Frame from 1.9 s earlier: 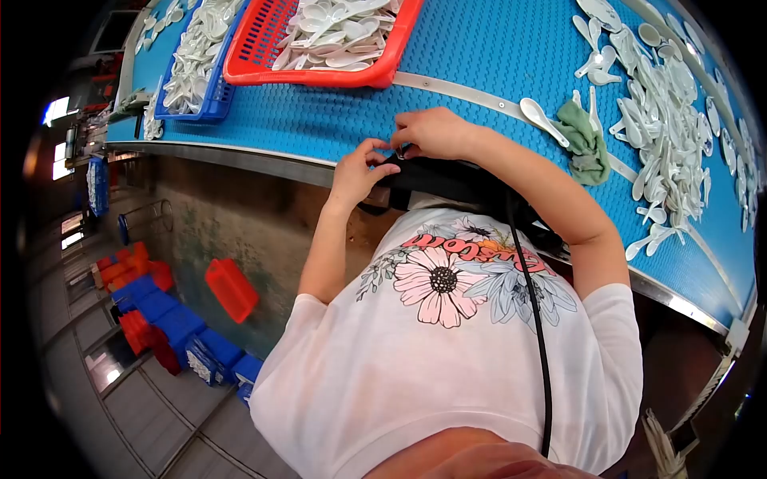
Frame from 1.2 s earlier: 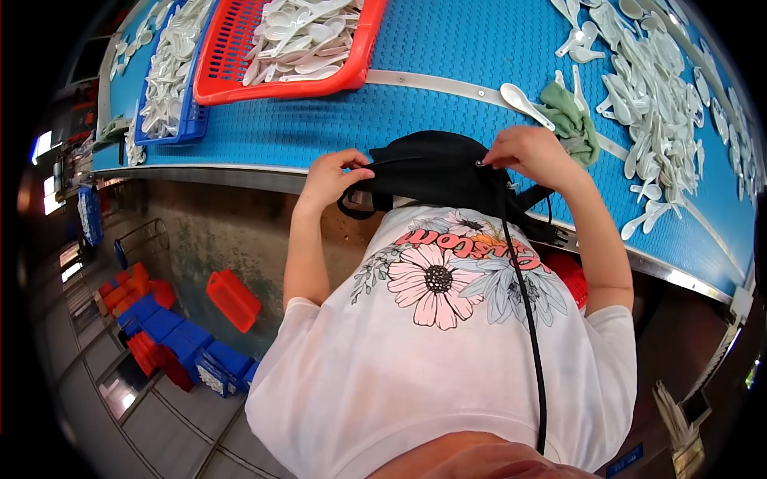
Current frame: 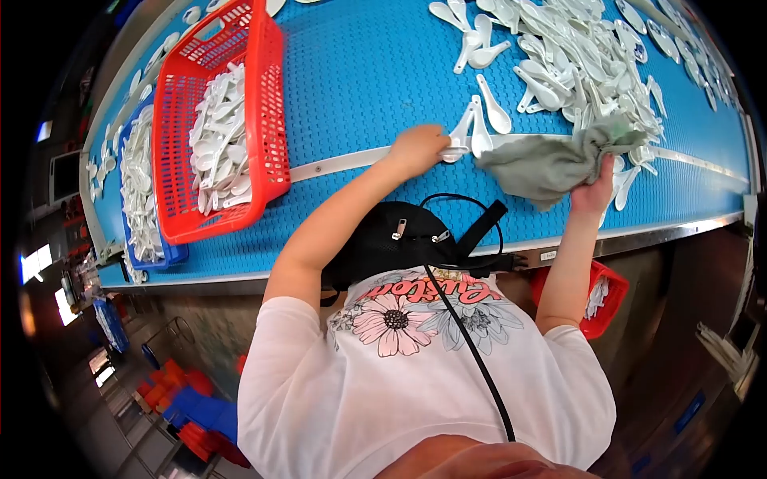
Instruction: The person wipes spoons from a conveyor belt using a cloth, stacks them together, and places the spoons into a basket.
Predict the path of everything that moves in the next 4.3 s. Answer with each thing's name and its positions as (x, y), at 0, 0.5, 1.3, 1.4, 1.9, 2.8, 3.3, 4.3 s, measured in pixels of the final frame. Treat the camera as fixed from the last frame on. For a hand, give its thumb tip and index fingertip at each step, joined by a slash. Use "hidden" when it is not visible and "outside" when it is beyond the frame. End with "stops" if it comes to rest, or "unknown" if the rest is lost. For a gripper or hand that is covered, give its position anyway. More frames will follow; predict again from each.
green cloth: (554, 162) (495, 130) (496, 80) (495, 86) (489, 50) (440, 40) (484, 4) (559, 193)
white ceramic spoons: (453, 150) (455, 145) (445, 135) (438, 136) (460, 118) (438, 138) (421, 118) (197, 159)
left hand: (439, 161)/(445, 146) (462, 124)/(442, 114) (454, 140)/(439, 123) (451, 138)/(436, 127) (465, 141)/(449, 124) (436, 152)/(429, 140) (422, 137)/(405, 127) (189, 146)/(164, 143)
right hand: (602, 152)/(601, 136) (477, 139)/(479, 119) (476, 76)/(483, 50) (463, 92)/(475, 72) (464, 42)/(478, 27) (430, 44)/(436, 30) (475, 25)/(481, 13) (564, 171)/(576, 153)

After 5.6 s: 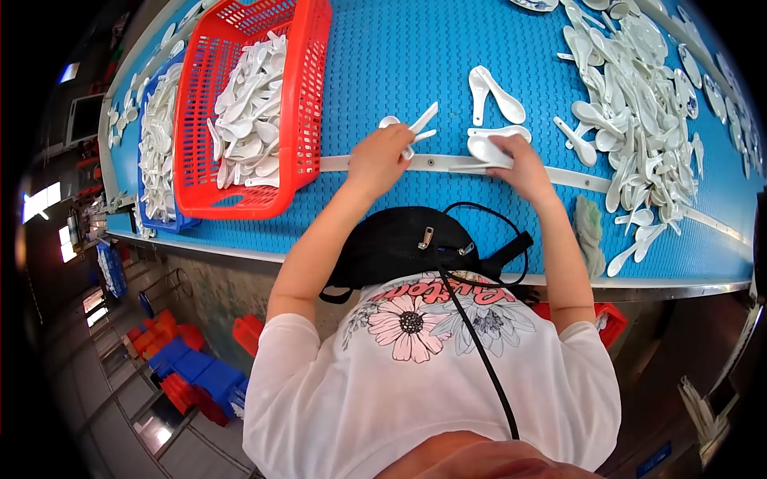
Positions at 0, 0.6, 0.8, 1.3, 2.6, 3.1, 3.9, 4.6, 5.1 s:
red plastic basket of spoons: (252, 105) (251, 101) (258, 109) (289, 123) (277, 109) (286, 104) stops
white ceramic spoons: (489, 152) (503, 143) (498, 144) (478, 110) hidden hidden hidden hidden hidden
white ceramic spoons: hidden hidden hidden hidden hidden hidden (609, 258) (561, 219) (545, 241)
left hand: (406, 155)/(410, 140) (292, 133)/(290, 137) (306, 159)/(300, 159) (334, 207)/(321, 195) (340, 201)/(328, 189) (367, 161)/(344, 161) (531, 177)/(543, 164) (559, 248)/(555, 213) (567, 243)/(561, 230)
right hand: (493, 172)/(494, 141) (512, 163)/(513, 136) (510, 148)/(509, 124) (485, 124)/(480, 101) (470, 86)/(477, 67) (539, 153)/(556, 136) (624, 256)/(600, 243) (630, 213)/(635, 209) (582, 278)/(583, 266)

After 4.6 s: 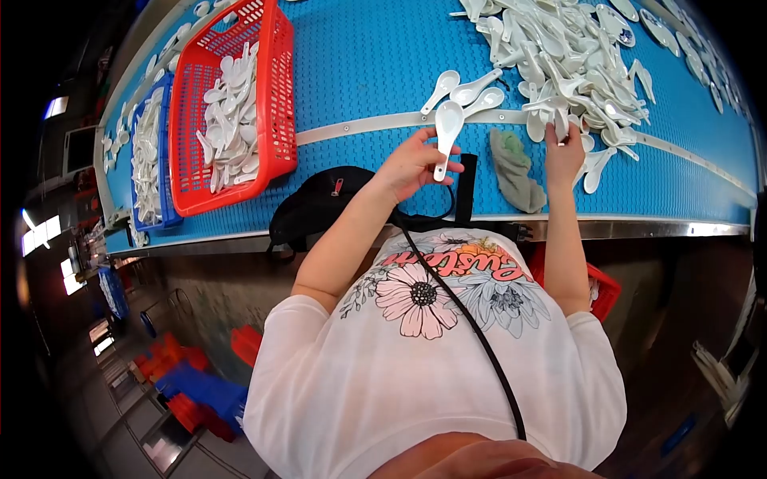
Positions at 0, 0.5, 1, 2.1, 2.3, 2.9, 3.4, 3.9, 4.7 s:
green cloth: (515, 171) (515, 171) (515, 171) (515, 171) (515, 171) (515, 171) (515, 171) (523, 179) (541, 154)
white ceramic spoons: (447, 134) (436, 158) (440, 159) (431, 156) (444, 151) (211, 114) hidden hidden hidden
white ceramic spoons: hidden hidden hidden hidden hidden (565, 186) (617, 188) (610, 186) (564, 165)
left hand: (446, 157)/(447, 135) (455, 152)/(457, 149) (452, 165)/(452, 153) (431, 151)/(443, 142) (441, 152)/(451, 145) (194, 114)/(204, 108) (370, 110)/(364, 94) (519, 187)/(529, 178) (542, 179)/(537, 149)
right hand: (546, 126)/(554, 124) (469, 174)/(469, 164) (551, 108)/(557, 99) (483, 144)/(487, 131) (448, 187)/(452, 166) (560, 191)/(578, 181) (613, 167)/(615, 170) (613, 166)/(612, 168) (559, 153)/(557, 156)

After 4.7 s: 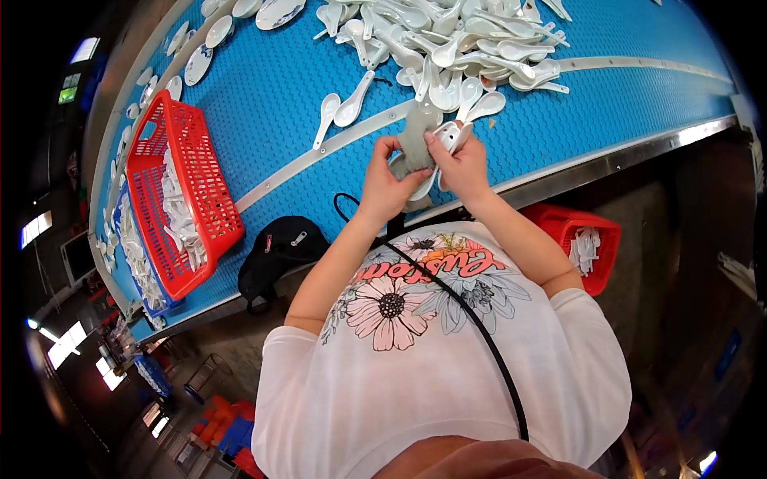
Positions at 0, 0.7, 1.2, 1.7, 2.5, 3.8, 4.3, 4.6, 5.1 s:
green cloth: (415, 146) (386, 183) (377, 190) (377, 190) (370, 204) (333, 223) (312, 229) stops
white ceramic spoons: (443, 146) (507, 122) (469, 134) (505, 151) (450, 173) (379, 164) (308, 188) (311, 194) (284, 203)
left hand: (426, 171)/(407, 143) (375, 200)/(374, 187) (428, 131)/(436, 103) (408, 150)/(408, 145) (372, 213)/(369, 193) (389, 176)/(401, 149) (313, 204)/(333, 179) (324, 198)/(338, 174) (285, 216)/(303, 180)
right hand: (429, 138)/(434, 139) (522, 93)/(512, 92) (453, 134)/(462, 117) (519, 121)/(512, 123) (445, 142)/(454, 147) (353, 129)/(359, 123) (318, 180)/(319, 176) (315, 191)/(310, 161) (310, 212)/(295, 167)

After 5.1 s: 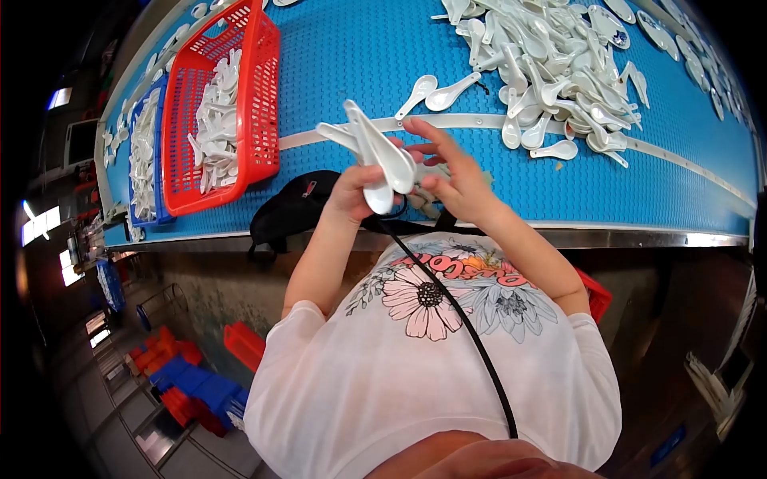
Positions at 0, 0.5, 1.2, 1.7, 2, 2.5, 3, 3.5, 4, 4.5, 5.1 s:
green cloth: (427, 192) (422, 185) (511, 186) (464, 162) (489, 186) (502, 171) (493, 164) (513, 174) (500, 186) (497, 168) (537, 146)
white ceramic spoons: (378, 156) (184, 121) hidden hidden hidden hidden hidden hidden hidden hidden hidden
white ceramic spoon: (418, 95) (418, 95) (418, 90) (459, 120) (457, 89) (436, 110) (420, 118) (442, 151) (441, 163) (448, 175) (433, 153)
white ceramic spoon: (451, 92) (451, 92) (451, 92) (451, 92) (451, 92) (452, 102) (455, 117) (486, 149) (479, 164) (471, 180) (457, 145)
left hand: (379, 170)/(403, 142) (184, 110)/(200, 108) (412, 110)/(406, 109) (468, 126)/(463, 134) (478, 60)/(469, 71) (442, 91)/(432, 92) (443, 80)/(439, 89) (462, 112)/(471, 111) (456, 119)/(463, 132) (470, 129)/(468, 143) (442, 106)/(446, 122)
right hand: (415, 177)/(415, 127) (433, 175)/(436, 162) (503, 166)/(486, 163) (466, 149)/(461, 143) (487, 187)/(483, 167) (506, 177)/(502, 158) (473, 181)/(479, 153) (540, 152)/(501, 134) (527, 160)/(486, 148) (478, 166)/(475, 152) (503, 151)/(520, 136)

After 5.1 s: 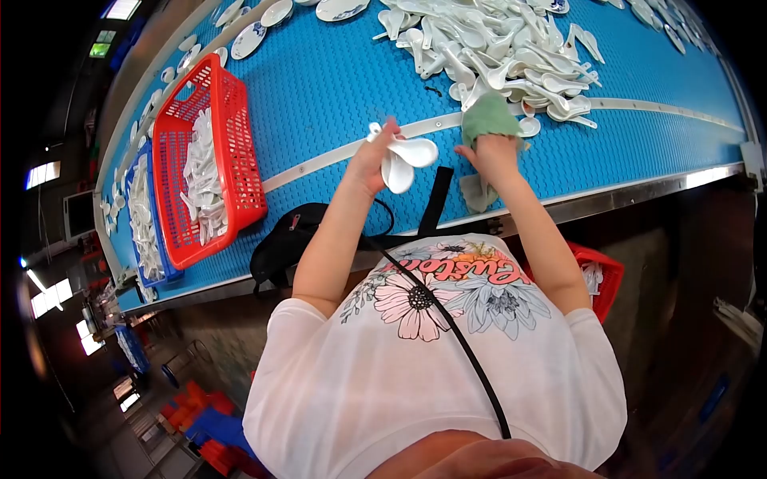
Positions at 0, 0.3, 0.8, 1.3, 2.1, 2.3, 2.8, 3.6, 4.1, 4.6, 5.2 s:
green cloth: (489, 129) (476, 144) (502, 135) (495, 152) (564, 148) (570, 159) stops
white ceramic spoon: (393, 163) (396, 178) (383, 173) (416, 164) (416, 157) (432, 153) (416, 172) hidden hidden hidden hidden
white ceramic spoon: (412, 150) (411, 173) hidden hidden hidden hidden hidden hidden hidden hidden hidden
white ceramic spoon: hidden (441, 122) (450, 152) (446, 159) (434, 149) (445, 140) (430, 163) hidden hidden hidden hidden
white ceramic spoon: hidden hidden hidden (478, 164) (478, 164) (478, 164) (478, 164) (478, 172) (479, 175) (506, 152) (530, 151)
white ceramic spoon: (529, 126) (529, 126) (529, 126) (529, 126) (529, 126) (529, 126) (481, 133) (473, 164) (471, 154) stops
left hand: (389, 118)/(397, 131) (406, 141)/(404, 145) (422, 153)/(410, 145) (447, 153)/(433, 148) (451, 137)/(444, 135) (464, 122)/(458, 129) (451, 147)/(446, 140) (249, 120)/(224, 118) (425, 162)/(421, 144) unknown
right hand: (463, 145)/(476, 126) (465, 160)/(463, 152) (485, 135)/(499, 124) (496, 142)/(511, 137) (572, 146)/(581, 138) (563, 153)/(582, 136) (489, 117)/(491, 107) (487, 172)/(485, 161) (497, 174)/(497, 172) (503, 163)/(503, 154) (522, 165)/(515, 155)

